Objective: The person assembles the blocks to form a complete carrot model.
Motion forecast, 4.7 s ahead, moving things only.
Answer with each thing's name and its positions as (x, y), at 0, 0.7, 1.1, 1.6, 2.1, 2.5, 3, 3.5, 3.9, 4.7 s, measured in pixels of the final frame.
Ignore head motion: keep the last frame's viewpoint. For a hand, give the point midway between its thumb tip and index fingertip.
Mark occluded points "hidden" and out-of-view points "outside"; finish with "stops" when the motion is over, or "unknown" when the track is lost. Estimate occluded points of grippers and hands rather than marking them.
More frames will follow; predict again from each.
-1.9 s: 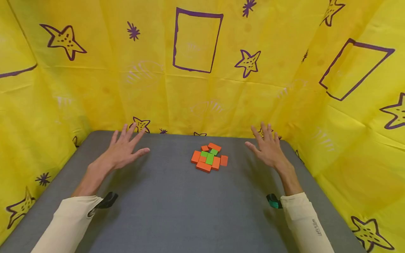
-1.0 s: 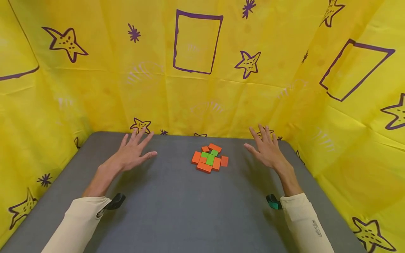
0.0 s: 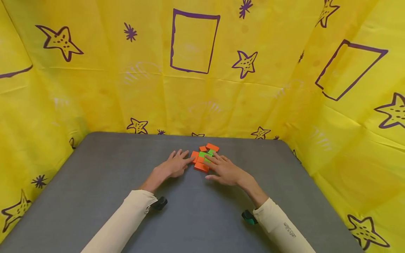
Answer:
orange rectangular block: (194, 157) (187, 172) (181, 181) (183, 190) stops
orange rectangular block: (202, 167) (211, 178) (203, 181) (191, 189) (191, 189) (191, 190) (191, 190) (193, 188) stops
orange rectangular block: (215, 163) (215, 163) (215, 163) (215, 163) (215, 163) (215, 163) (215, 163) (215, 162) (220, 174) (200, 188)
left hand: (188, 162) (189, 173) (182, 182) (184, 192) (184, 188) (185, 186) (184, 185) (186, 204) (185, 205) (183, 201)
right hand: (204, 173) (209, 180) (198, 186) (185, 194) (181, 192) (180, 192) (179, 191) (213, 174) (219, 178) (194, 194)

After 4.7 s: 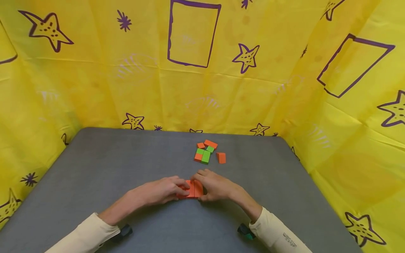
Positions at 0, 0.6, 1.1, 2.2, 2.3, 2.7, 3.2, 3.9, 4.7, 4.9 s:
orange square block: (198, 157) (198, 157) (198, 157) (197, 159) (196, 164) (195, 166) (195, 170) (190, 205) (187, 202) (187, 202)
right hand: (192, 192) (187, 191) (188, 190) (193, 167) (191, 168) (190, 169) (192, 173) (188, 209) (192, 219) (193, 219)

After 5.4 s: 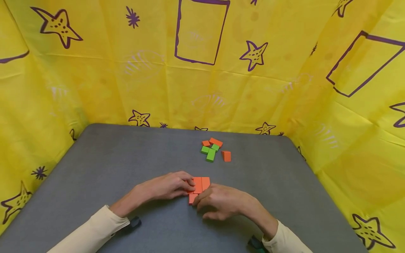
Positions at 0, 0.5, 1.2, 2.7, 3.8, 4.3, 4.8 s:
orange square block: (206, 143) (206, 143) (205, 144) (209, 162) (202, 199) stops
right hand: (199, 218) (198, 218) (201, 151) (206, 166) (196, 202) (198, 195) (221, 147)

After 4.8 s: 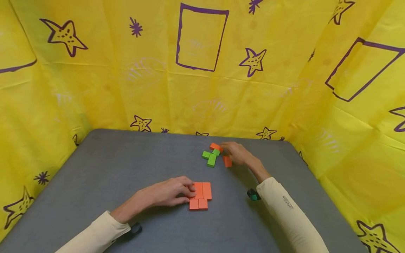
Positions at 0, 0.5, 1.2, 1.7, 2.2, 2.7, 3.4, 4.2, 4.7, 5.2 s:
orange rectangular block: (216, 147) (235, 150) (231, 161) (202, 218) (198, 215) (196, 213) stops
right hand: (221, 151) (234, 154) (234, 167) (207, 220) (201, 231) (199, 229) (212, 191) (226, 160) (228, 163) (226, 166)

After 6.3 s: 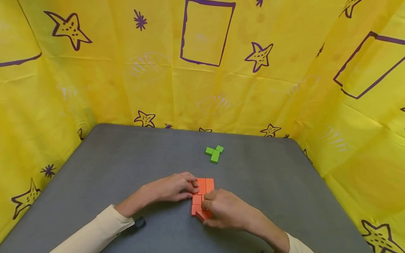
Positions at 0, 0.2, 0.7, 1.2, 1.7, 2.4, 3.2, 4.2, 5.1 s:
green rectangular block: (215, 156) (215, 156) (215, 156) (215, 156) (215, 156) (224, 161) (201, 173) stops
green square block: (220, 149) (220, 149) (220, 149) (220, 149) (220, 149) (220, 149) (220, 149) (219, 149) (214, 166)
right hand: (204, 221) (202, 226) (200, 225) (198, 225) (211, 168) (222, 165) (200, 174) (214, 156) (214, 166)

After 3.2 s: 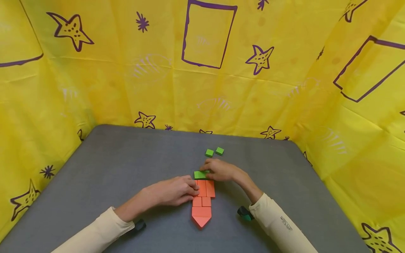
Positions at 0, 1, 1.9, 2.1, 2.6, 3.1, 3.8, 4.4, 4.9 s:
green square block: (220, 151) (219, 150) (214, 168) (212, 171) (211, 171) stops
green square block: (209, 153) (209, 153) (209, 153) (209, 153) (209, 153) (209, 153) (183, 166) stops
left hand: (193, 200) (193, 200) (194, 200) (193, 200) (193, 201) (192, 201) (192, 201) (192, 200) (184, 169)
right hand: (201, 175) (214, 158) (215, 168) (211, 171) (208, 172) (211, 161) (210, 163) (214, 185) (214, 187)

